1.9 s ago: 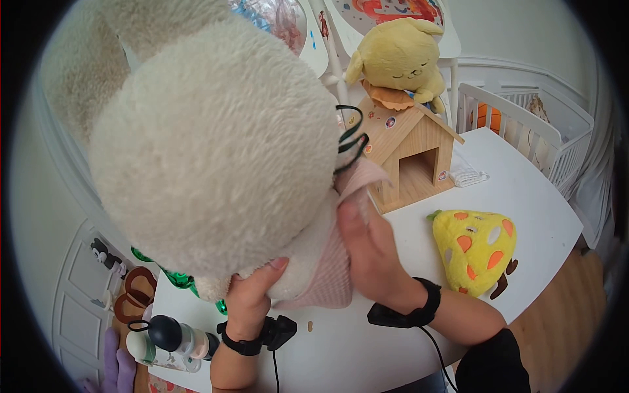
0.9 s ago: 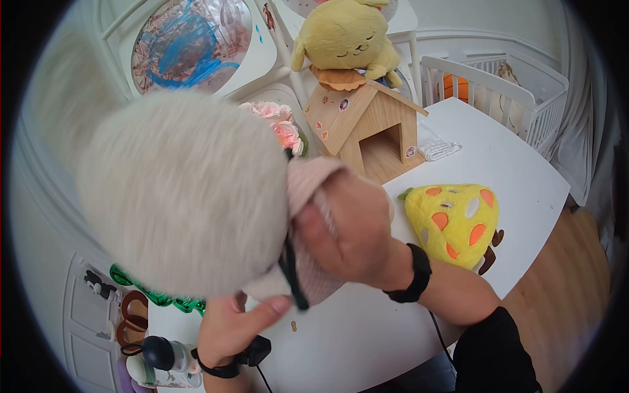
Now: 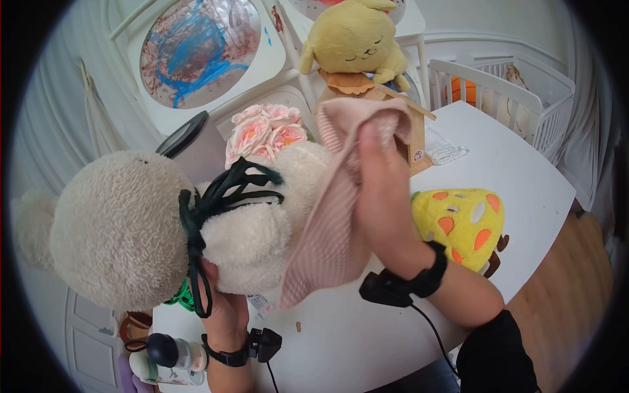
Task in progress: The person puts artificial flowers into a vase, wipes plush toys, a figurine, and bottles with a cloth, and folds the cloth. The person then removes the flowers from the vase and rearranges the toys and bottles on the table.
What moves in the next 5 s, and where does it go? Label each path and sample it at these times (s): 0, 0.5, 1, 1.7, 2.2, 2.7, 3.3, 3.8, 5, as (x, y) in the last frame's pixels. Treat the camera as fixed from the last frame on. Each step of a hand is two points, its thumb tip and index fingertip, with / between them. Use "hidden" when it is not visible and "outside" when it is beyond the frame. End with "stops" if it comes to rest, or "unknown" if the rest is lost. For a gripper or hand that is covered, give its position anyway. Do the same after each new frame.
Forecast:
white plush rabbit: (187, 226) (171, 227) (229, 223) (188, 223) (195, 214) (216, 218) (177, 230) (238, 204) (200, 228)
pink cloth: (334, 201) (285, 215) (342, 165) (391, 184) (344, 224) (350, 279) (316, 298) (308, 264) (290, 222)
left hand: (198, 265)/(200, 235) (184, 276)/(204, 246) (246, 283)/(249, 250) (192, 271)/(209, 257) (216, 272)/(226, 260) (227, 260)/(238, 248) (225, 262)/(235, 250) (251, 257)/(262, 241) (279, 270)/(253, 228)
right hand: (361, 135)/(338, 127) (270, 267)/(269, 186) (318, 209)/(320, 154) (476, 115)/(413, 107) (248, 281)/(254, 185) (298, 199)/(282, 213) (270, 214)/(265, 221) (300, 211)/(299, 196) (274, 289)/(272, 138)

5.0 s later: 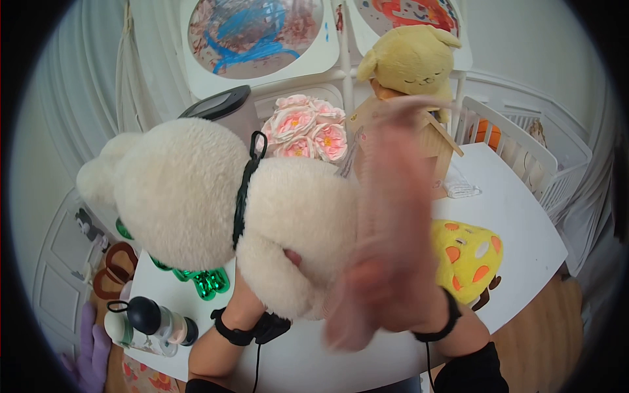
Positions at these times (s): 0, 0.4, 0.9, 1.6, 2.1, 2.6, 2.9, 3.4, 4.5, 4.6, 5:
white plush rabbit: (231, 201) hidden hidden hidden hidden hidden hidden hidden (227, 223) (225, 224) (205, 208)
pink cloth: (388, 221) (316, 191) (357, 287) (371, 248) (430, 206) (391, 225) (321, 230) (318, 230) (372, 241) (369, 242) (319, 231)
right hand: (359, 280)/(380, 142) (304, 271)/(304, 194) (367, 185)/(343, 175) (394, 173)/(372, 169) (497, 138)/(464, 122) (408, 202)/(381, 183) (337, 280)/(310, 218) (306, 261)/(313, 177) (381, 162)/(359, 172) (378, 163)/(356, 166) (308, 259)/(313, 169)

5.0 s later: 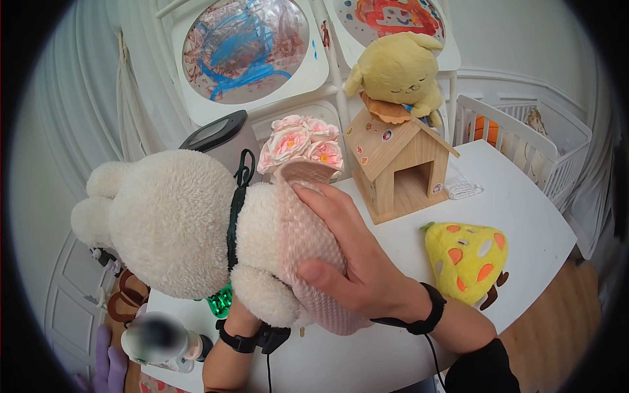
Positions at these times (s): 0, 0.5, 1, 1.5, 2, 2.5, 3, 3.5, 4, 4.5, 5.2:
white plush rabbit: (211, 231) (210, 252) hidden hidden hidden hidden hidden (260, 209) (293, 244) (284, 241) (265, 230)
pink cloth: (310, 246) (325, 254) (354, 269) (304, 267) (348, 277) (419, 238) (324, 294) (406, 199) (375, 201) (355, 246) (312, 284)
left hand: (254, 257)/(266, 225) (256, 281)/(264, 246) unknown
right hand: (300, 272)/(302, 190) (301, 299)/(301, 205) (344, 221)/(316, 211) (284, 301)/(301, 195) (367, 212)/(350, 215) (378, 191)/(354, 173) (322, 242)/(322, 217) (466, 154)/(414, 139) (362, 204)/(353, 187) (367, 203)/(328, 209) (301, 255)/(306, 196)

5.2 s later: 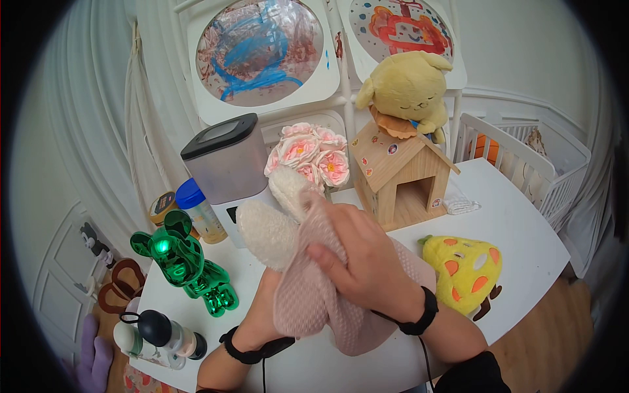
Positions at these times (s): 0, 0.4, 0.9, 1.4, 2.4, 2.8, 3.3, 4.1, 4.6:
white plush rabbit: (275, 231) (311, 248) (285, 248) (304, 268) (290, 239) (293, 206) (321, 186) (319, 254) (331, 272)
pink cloth: (319, 285) (362, 247) (333, 286) (364, 264) (333, 253) (317, 275) (329, 250) (372, 301) (438, 235)
left hand: (330, 293)/(314, 244) (329, 295)/(316, 239) (329, 312)/(321, 255) (320, 297)/(296, 244) (297, 273)/(288, 241) (325, 281)/(278, 218) (348, 325)/(342, 268) (335, 314)/(348, 276) (314, 314)/(317, 255)
right hand: (311, 257)/(318, 201) (350, 207)/(356, 193) (317, 249)/(334, 237) (368, 201)/(346, 206) (358, 208)/(351, 208) (333, 237)/(319, 236) (320, 272)/(364, 168) (350, 249)/(351, 221) (505, 160)/(454, 129)

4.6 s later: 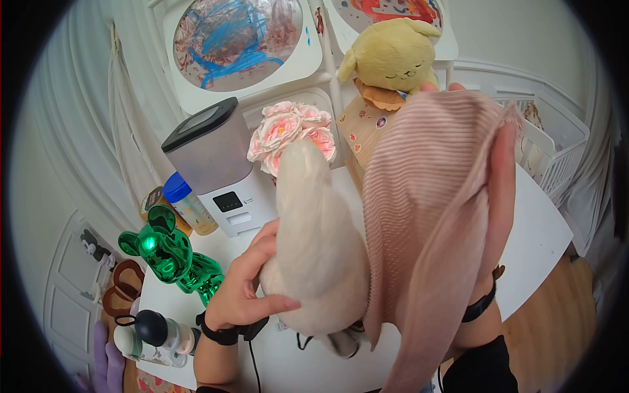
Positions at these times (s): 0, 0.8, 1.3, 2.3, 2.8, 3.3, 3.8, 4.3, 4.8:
white plush rabbit: (314, 260) (236, 227) (251, 287) (292, 294) (294, 302) (239, 181) (253, 261) (270, 228) (224, 232)
pink cloth: (432, 216) (301, 302) (311, 280) (381, 220) (367, 246) (284, 252) (318, 253) (346, 220) (298, 266)
left hand: (299, 308)/(299, 242) (260, 269)/(246, 226) (293, 307)/(281, 255) (328, 313)/(307, 251) (320, 311)/(311, 269) (230, 256)/(202, 234) (197, 264)/(208, 230) (223, 229)/(231, 207) (238, 260)/(208, 230)
right hand: (508, 124)/(445, 91) (288, 255)/(297, 192) (296, 254)/(311, 179) (318, 232)/(343, 154) (310, 252)/(312, 208) (280, 261)/(296, 194) (304, 241)/(293, 223) (320, 239)/(323, 191) (273, 282)/(283, 194)

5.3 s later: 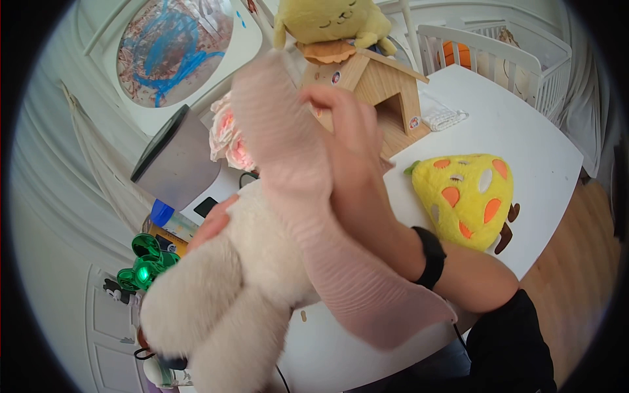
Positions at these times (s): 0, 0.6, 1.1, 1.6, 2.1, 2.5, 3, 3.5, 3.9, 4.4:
white plush rabbit: (260, 260) (210, 306) (237, 295) (238, 228) (232, 236) (198, 233) (220, 266) (214, 258) (218, 257) hidden
pink cloth: (310, 211) (272, 271) (311, 277) (327, 256) (320, 258) (245, 255) (345, 240) (275, 274) stops
left hand: (236, 268)/(198, 226) (238, 307)/(190, 245) (232, 324)/(173, 246) (238, 277)/(215, 220) (232, 247)/(189, 212) (205, 292)/(192, 231) (189, 304)/(192, 248) (184, 305)/(194, 254) (188, 303)/(199, 254) unknown
right hand: (277, 174)/(277, 109) (239, 258)/(220, 210) (251, 254)/(238, 233) (286, 173)/(285, 169) (239, 217)/(235, 177) (241, 247)/(222, 186) (283, 169)/(282, 140) (234, 235)/(236, 164) (233, 235)/(240, 165) (231, 235)/(242, 166)

